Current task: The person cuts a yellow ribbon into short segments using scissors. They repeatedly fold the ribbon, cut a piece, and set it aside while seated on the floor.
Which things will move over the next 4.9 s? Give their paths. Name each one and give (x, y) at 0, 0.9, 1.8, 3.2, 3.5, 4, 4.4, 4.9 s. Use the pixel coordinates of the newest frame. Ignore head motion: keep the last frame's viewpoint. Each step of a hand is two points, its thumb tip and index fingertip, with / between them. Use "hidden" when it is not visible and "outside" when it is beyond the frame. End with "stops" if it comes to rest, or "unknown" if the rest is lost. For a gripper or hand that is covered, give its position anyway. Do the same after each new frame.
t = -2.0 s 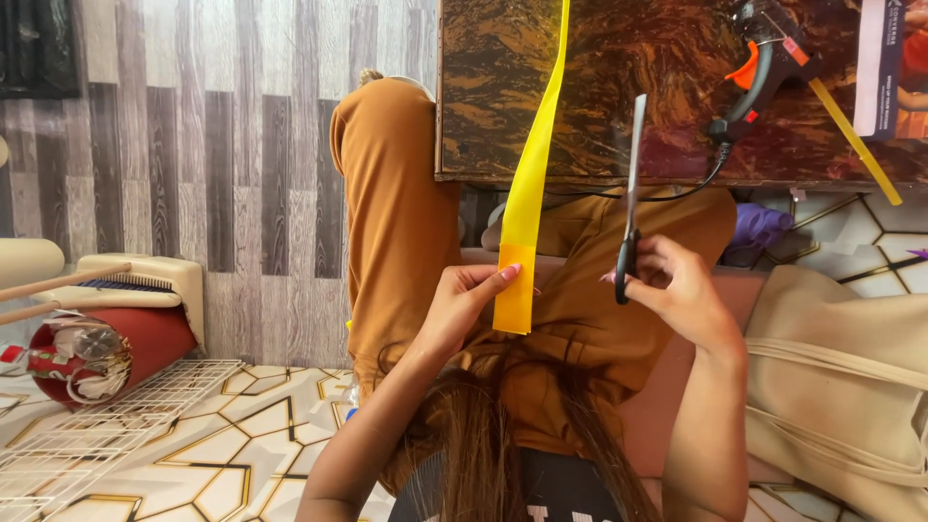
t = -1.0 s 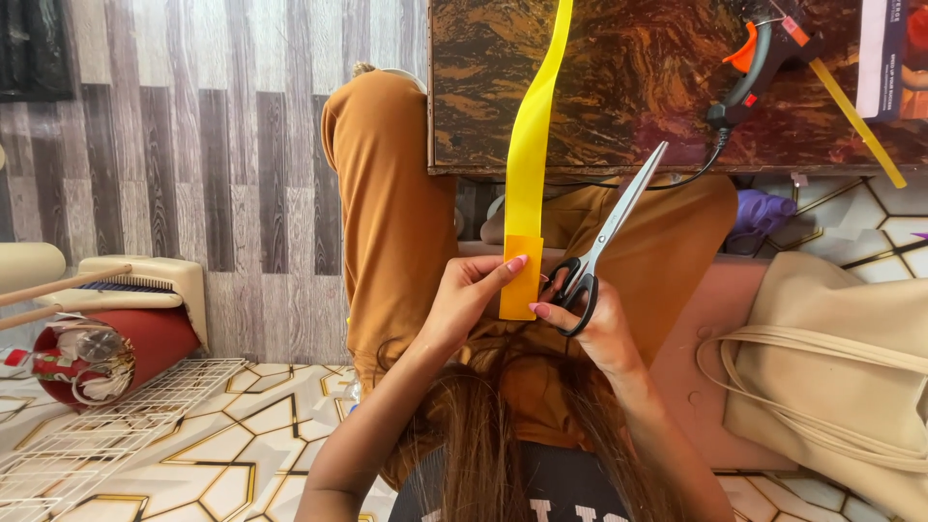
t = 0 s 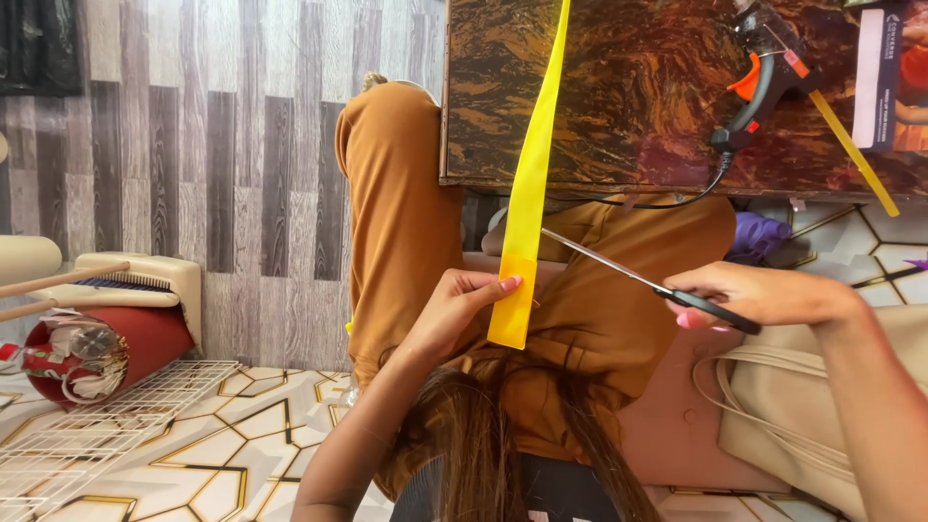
black-handled scissors: (648, 283) (607, 280) (604, 281) (603, 255) (624, 247) (617, 224) (654, 155) (619, 151)
long yellow ribbon: (534, 160) (540, 162) (539, 161) (538, 123) stops
short orange-yellow ribbon pieces: (512, 303) (519, 305) (518, 308) (499, 302) (515, 298) (537, 285) (554, 214) (536, 214)
left hand: (517, 282)/(530, 294) (524, 285)/(536, 301) (522, 288)/(533, 305) (503, 289)/(514, 298) (516, 287)/(525, 290) (538, 273)/(543, 266) (503, 221)/(504, 204) (520, 218)/(527, 214)
right hand: (674, 320)/(704, 321) (624, 314)/(678, 282) (621, 313)/(678, 284) (592, 307)/(603, 290) (545, 315)/(560, 301) (547, 285)/(571, 280) (562, 217)/(591, 217) (547, 212)/(574, 211)

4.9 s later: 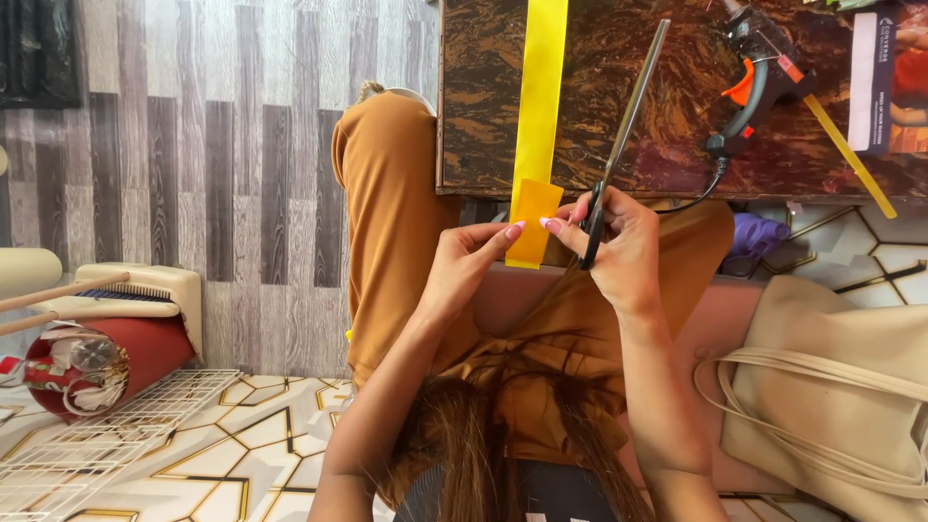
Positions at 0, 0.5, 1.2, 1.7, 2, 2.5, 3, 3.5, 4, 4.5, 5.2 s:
black-handled scissors: (613, 160) (601, 164) (600, 166) (597, 166) (594, 166) (624, 209) (651, 255) (596, 237) (587, 236) stops
long yellow ribbon: (536, 128) (536, 130) (536, 130) (536, 130) (537, 131) (528, 138) (524, 144) stops
short orange-yellow ribbon pieces: (532, 223) (529, 226) (528, 228) (526, 229) (525, 229) (518, 240) (511, 262) (507, 268) stops
left hand: (516, 228)/(524, 223) (520, 233)/(523, 226) (520, 232)/(526, 226) (519, 233)/(524, 226) (518, 234)/(523, 226) (509, 245)/(517, 244) (504, 269)/(514, 269) (501, 272)/(512, 273) stops
right hand: (543, 222)/(570, 220) (541, 224)/(564, 221) (539, 225)/(562, 222) (538, 227)/(561, 222) (537, 226)/(560, 222) (606, 274)/(618, 265) (683, 294)/(690, 297) (616, 270)/(657, 260) (607, 265)/(645, 259) (606, 267)/(648, 258) (609, 268)/(655, 253)

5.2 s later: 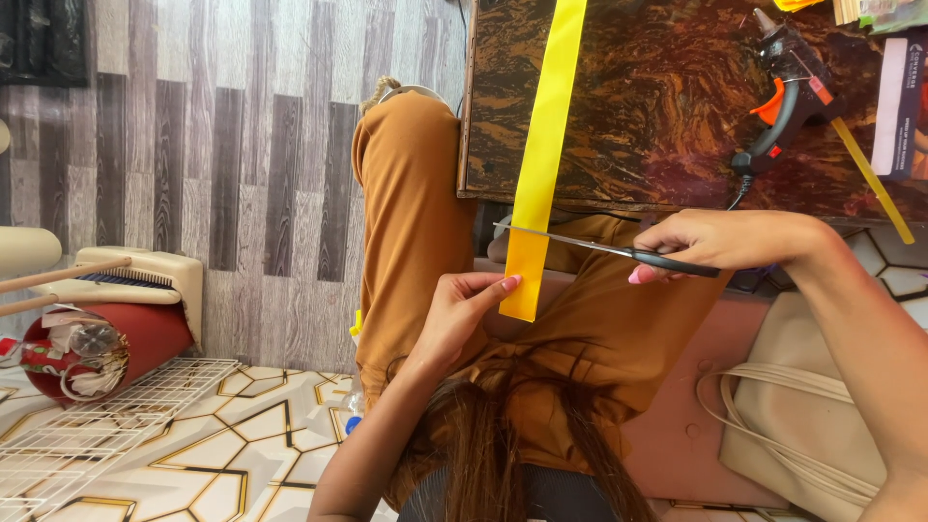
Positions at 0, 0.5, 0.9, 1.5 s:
right hand: (629, 281)/(675, 268) (619, 280)/(666, 273) (618, 280)/(667, 263) (608, 278)/(661, 257)

